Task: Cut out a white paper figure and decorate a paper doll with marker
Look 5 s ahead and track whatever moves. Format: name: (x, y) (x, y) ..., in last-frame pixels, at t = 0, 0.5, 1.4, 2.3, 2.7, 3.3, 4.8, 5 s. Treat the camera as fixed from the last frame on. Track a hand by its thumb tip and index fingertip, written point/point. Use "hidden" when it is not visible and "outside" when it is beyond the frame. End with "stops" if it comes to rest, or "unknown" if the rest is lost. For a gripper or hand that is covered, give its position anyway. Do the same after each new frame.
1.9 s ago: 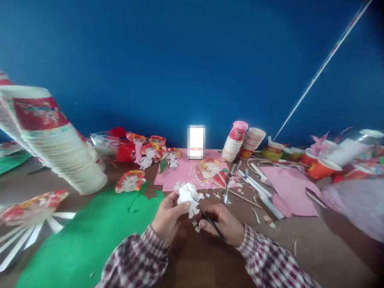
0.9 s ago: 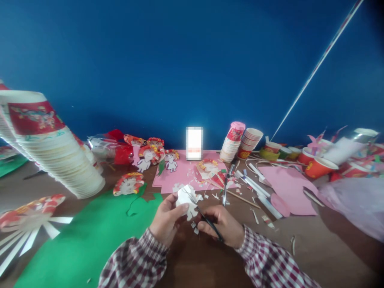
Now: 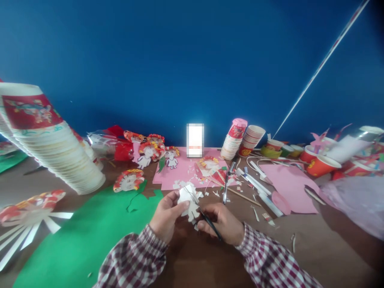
white paper figure: (190, 200) (189, 200) (189, 200) (187, 198) (181, 192) (195, 205) (194, 210) (193, 210)
black-handled scissors: (203, 214) (204, 214) (204, 213) (203, 216) (207, 208) (211, 201) stops
left hand: (192, 201)/(187, 194) (191, 201)/(185, 193) (191, 202)/(185, 192) (189, 199)/(185, 190) (183, 192)/(177, 185) (201, 205)/(196, 195) (203, 213)/(195, 200) (203, 214)/(194, 201)
right hand: (197, 229)/(196, 224) (198, 227)/(195, 224) (199, 226)/(199, 227) (200, 235)/(197, 225) (204, 227)/(201, 217) (204, 216)/(202, 205) (203, 219)/(199, 201) (203, 219)/(198, 203)

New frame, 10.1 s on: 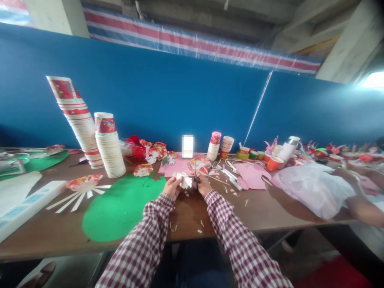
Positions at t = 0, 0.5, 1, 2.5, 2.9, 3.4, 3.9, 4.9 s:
white paper figure: (185, 182) (187, 183) (182, 179) (183, 168) (188, 174) stops
left hand: (185, 178)/(184, 178) (184, 179)/(184, 178) (182, 177)/(181, 171) (184, 164)/(181, 163) (188, 168)/(184, 167) stops
right hand: (190, 182)/(189, 175) (193, 177)/(194, 174) (190, 178)/(189, 176) (187, 181)/(186, 184) (190, 176)/(188, 183) (191, 175)/(190, 183) (191, 175)/(192, 184) (191, 179)/(193, 186)

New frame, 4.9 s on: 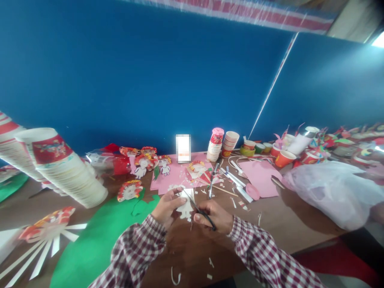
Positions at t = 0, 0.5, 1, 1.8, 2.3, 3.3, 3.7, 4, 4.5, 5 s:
white paper figure: (187, 202) (186, 203) (183, 201) (190, 204) (190, 207) (172, 196) (178, 199) (178, 202) (181, 203) (183, 204)
black-handled scissors: (199, 210) (199, 210) (200, 218) (204, 196) (199, 198) (203, 208) (201, 209) (198, 218) (195, 221) (195, 221)
left hand: (188, 198)/(183, 189) (188, 199)/(184, 190) (184, 196)/(181, 188) (191, 199)/(185, 189) (193, 202)/(187, 191) (171, 195)/(169, 189) (176, 196)/(174, 193) (177, 197)/(173, 194) (180, 197)/(177, 194) (184, 199)/(181, 195)
right hand: (193, 219)/(196, 222) (193, 220)/(198, 223) (196, 231)/(190, 221) (191, 203)/(193, 194) (192, 207)/(191, 191) (206, 215)/(202, 198) (205, 211)/(202, 203) (203, 225)/(197, 206) (188, 205)/(183, 205) (186, 202)/(183, 203)

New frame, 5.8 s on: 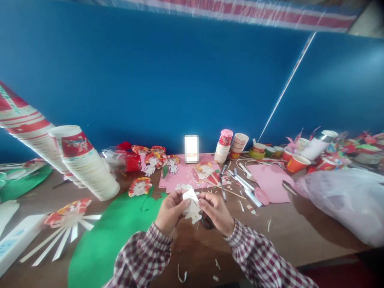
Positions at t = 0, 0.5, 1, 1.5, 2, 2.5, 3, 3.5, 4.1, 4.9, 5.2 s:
white paper figure: (191, 205) (192, 207) (194, 207) (195, 206) (196, 208) (193, 213) (191, 205) (191, 202) (191, 201) (184, 194) (183, 190)
black-handled scissors: (203, 218) (203, 218) (203, 218) (203, 218) (203, 218) (203, 218) (203, 218) (203, 218) (203, 218) (200, 208) (199, 205)
left hand: (192, 199)/(188, 193) (194, 202)/(194, 198) (195, 203)/(196, 199) (195, 202)/(194, 198) (195, 203)/(197, 201) (193, 204)/(196, 205) (189, 199)/(191, 198) (186, 198)/(186, 196) (187, 204)/(186, 195) (190, 197)/(187, 192) (189, 191)/(185, 186)
right hand: (197, 200)/(193, 203) (197, 203)/(196, 208) (198, 205)/(197, 209) (195, 206)/(197, 206) (196, 207)/(197, 207) (195, 204)/(197, 210) (203, 196)/(200, 194) (198, 198)/(199, 203) (198, 198)/(199, 203) (204, 217)/(201, 212) (205, 213)/(204, 210)

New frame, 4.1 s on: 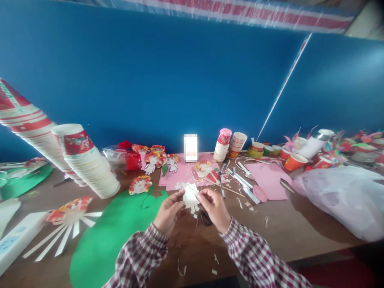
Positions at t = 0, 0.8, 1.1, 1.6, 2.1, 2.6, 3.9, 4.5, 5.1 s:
white paper figure: (191, 198) (183, 192) (182, 187) (171, 185) (172, 185) (173, 184) (176, 185) stops
black-handled scissors: (203, 214) (199, 204) (198, 202) (204, 202) (202, 199) (191, 186) (188, 197) stops
left hand: (187, 200)/(186, 192) (190, 194)/(186, 190) (188, 188)/(185, 183) (177, 186)/(174, 184) (176, 186)/(174, 184) (180, 186)/(176, 183) (182, 186)/(179, 184) stops
right hand: (197, 195)/(198, 199) (203, 213)/(200, 209) (204, 210)/(203, 207) (217, 211)/(210, 207) (210, 207)/(203, 196) (189, 198)/(188, 188) (185, 205)/(184, 201) (185, 205)/(184, 202) (185, 205)/(186, 205)

